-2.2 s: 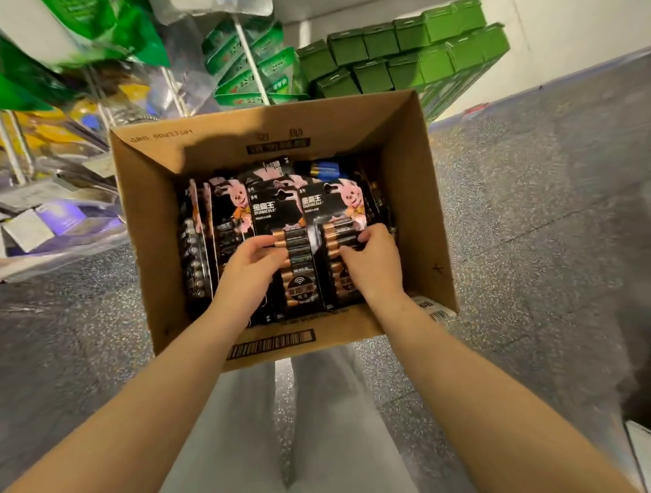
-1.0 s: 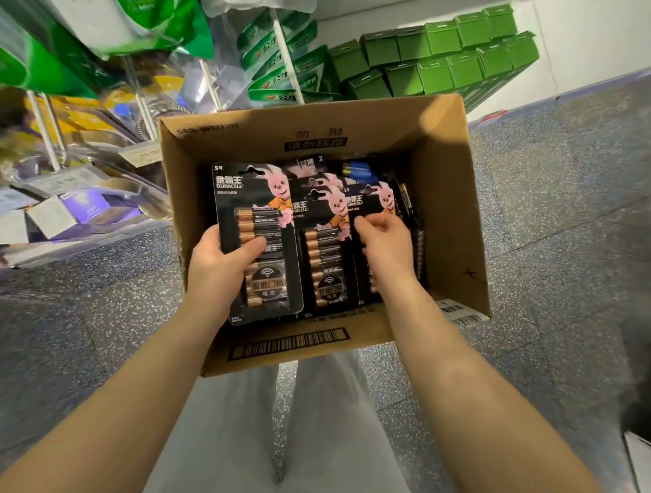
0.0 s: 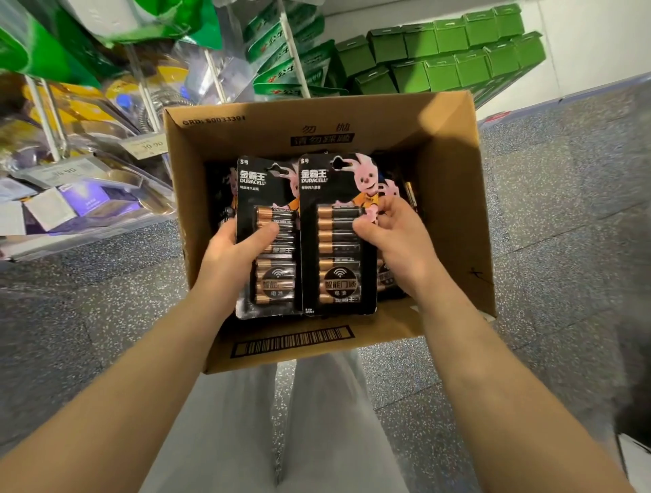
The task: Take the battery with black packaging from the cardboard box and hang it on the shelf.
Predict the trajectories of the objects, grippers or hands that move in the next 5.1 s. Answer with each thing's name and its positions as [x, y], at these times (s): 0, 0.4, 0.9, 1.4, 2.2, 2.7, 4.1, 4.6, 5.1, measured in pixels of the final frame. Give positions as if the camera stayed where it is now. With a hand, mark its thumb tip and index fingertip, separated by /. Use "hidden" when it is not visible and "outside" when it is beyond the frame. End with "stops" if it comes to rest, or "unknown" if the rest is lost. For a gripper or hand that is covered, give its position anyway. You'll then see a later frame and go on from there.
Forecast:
large black Duracell battery pack: [339, 234] [293, 244] [287, 246] [288, 251] [249, 204] [224, 204] hidden hidden hidden
large black Duracell battery pack: [385, 217] [385, 217] [383, 241] [382, 238] [299, 241] [280, 245] hidden hidden hidden
large black Duracell battery pack: hidden hidden [340, 240] [340, 240] [339, 239] [339, 239] [289, 240] [283, 244] [285, 239]
blue battery pack: [364, 168] [364, 168] [364, 168] [364, 168] [364, 168] [364, 168] [364, 168] [364, 168] [377, 169]
left hand: [273, 222]/[267, 213] [292, 234]/[276, 211] [282, 238]/[274, 215] [284, 239]/[278, 221] [303, 239]/[288, 215] [280, 246]/[263, 217] [287, 237]/[272, 212] [290, 249]/[278, 221] [303, 239]/[280, 214]
right hand: [353, 222]/[361, 208] [309, 224]/[325, 220] [370, 230]/[390, 220] [373, 225]/[390, 208] [320, 202]/[307, 204] [350, 198]/[338, 195] [341, 211]/[307, 210] [390, 178]/[378, 186] [395, 179]/[382, 186]

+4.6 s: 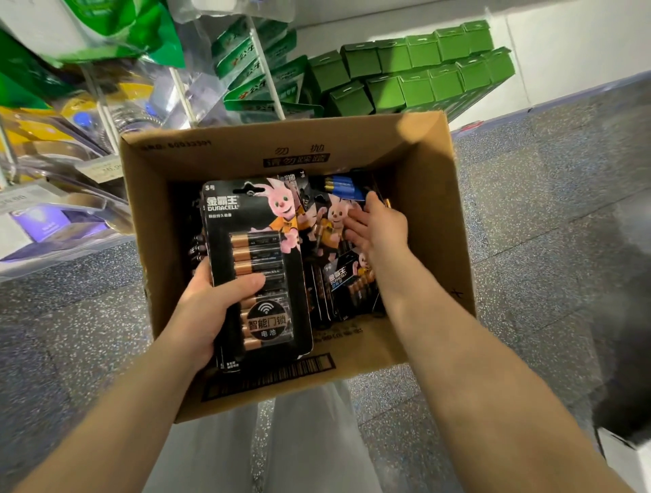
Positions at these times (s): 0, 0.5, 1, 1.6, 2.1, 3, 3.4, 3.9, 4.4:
large black Duracell battery pack: [257, 272] [259, 266] [234, 200] hidden hidden hidden hidden hidden hidden
blue battery pack: [343, 188] [356, 186] [515, 116] hidden hidden hidden hidden hidden hidden
left hand: [262, 283]/[250, 249] [276, 271]/[252, 242] [257, 260]/[218, 157] unknown
right hand: [367, 197]/[356, 205] [372, 198]/[360, 205] [481, 222]/[469, 243] unknown

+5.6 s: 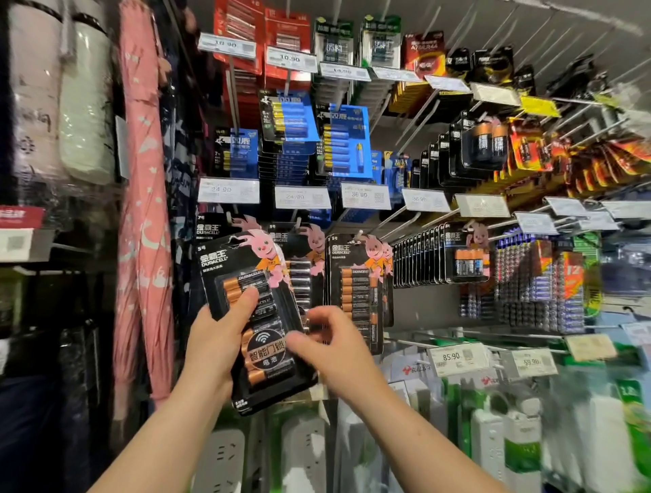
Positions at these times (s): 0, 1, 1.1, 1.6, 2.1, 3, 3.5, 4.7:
large black Duracell battery pack: hidden [225, 341] [227, 343] [223, 345] [225, 357] [253, 350] [317, 295] [296, 289]
large black Duracell battery pack: [256, 320] [276, 307] [277, 307] [308, 291] [301, 286] [298, 283] [298, 283] hidden
left hand: [256, 290]/[255, 287] [245, 329]/[246, 313] [245, 332]/[243, 316] [223, 327]/[222, 313] [227, 338]/[223, 324] [254, 335]/[250, 321] [232, 324]/[227, 309] [223, 325]/[222, 310]
right hand: [281, 337]/[301, 313] [274, 343]/[280, 334] [276, 345]/[281, 336] [312, 321]/[316, 309] [306, 307]/[312, 302] [260, 379]/[281, 354] [317, 309]/[328, 305] [296, 327]/[312, 302]

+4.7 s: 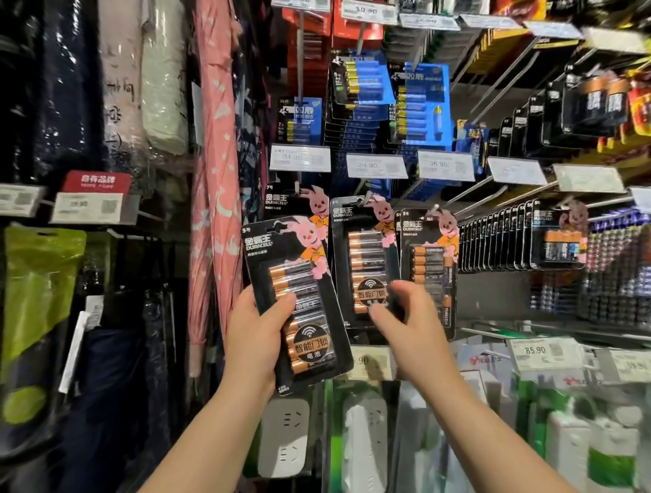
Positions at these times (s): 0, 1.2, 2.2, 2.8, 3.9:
large black Duracell battery pack: [298, 303] [372, 267] hidden hidden hidden
left hand: [294, 295]/[294, 280] [346, 281]/[343, 270] outside outside outside
right hand: [368, 304]/[383, 279] [376, 281]/[378, 283] outside outside outside

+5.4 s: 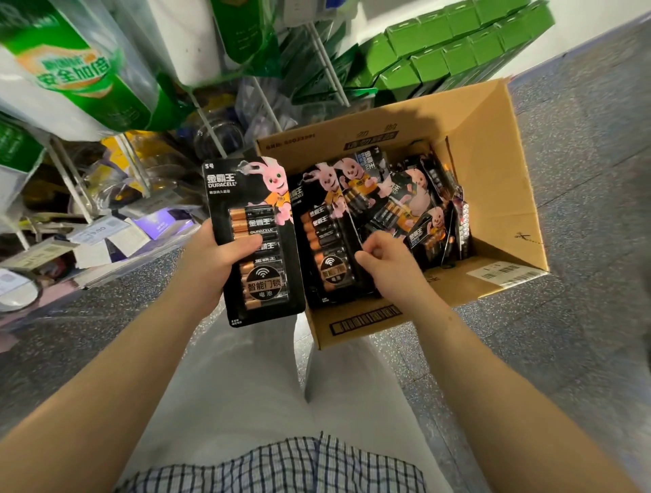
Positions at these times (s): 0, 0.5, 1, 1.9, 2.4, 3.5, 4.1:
large black Duracell battery pack: [254, 242] [266, 296] hidden hidden hidden hidden hidden
large black Duracell battery pack: [328, 239] [297, 222] [252, 239] hidden hidden hidden hidden
large black Duracell battery pack: hidden hidden [316, 233] [251, 244] [253, 246] hidden hidden
large black Duracell battery pack: hidden hidden hidden [312, 232] [324, 231] [266, 236] [268, 237]
left hand: [267, 243]/[259, 219] [288, 220]/[283, 207] [262, 244]/[261, 224] [260, 249]/[261, 233] [262, 249]/[261, 231] [283, 248]/[274, 222] [278, 244]/[270, 219]
right hand: [356, 251]/[363, 258] [338, 248]/[347, 253] [342, 226]/[346, 243] [318, 243]/[326, 239] [345, 242]/[336, 247] [376, 185]/[373, 188] [367, 186]/[383, 179]

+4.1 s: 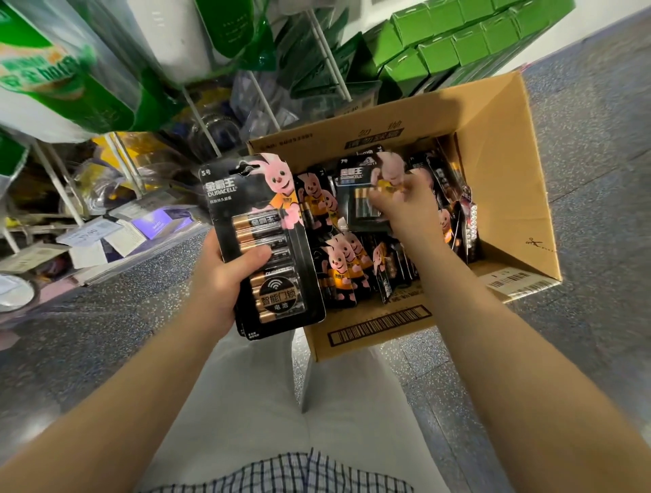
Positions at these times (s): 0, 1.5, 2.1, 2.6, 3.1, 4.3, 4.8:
small black Duracell battery pack: [374, 190] [268, 245] [228, 237] hidden hidden hidden hidden
small black Duracell battery pack: hidden [410, 203] [285, 245] [264, 244] [263, 246] hidden hidden
left hand: [272, 256]/[265, 225] [273, 254]/[273, 228] [266, 252]/[254, 222] [279, 266]/[262, 223] [274, 262]/[250, 222] unknown
right hand: [370, 189]/[387, 181] [419, 215]/[421, 216] [320, 234]/[325, 241] [307, 214]/[316, 227] [363, 196]/[366, 199] unknown

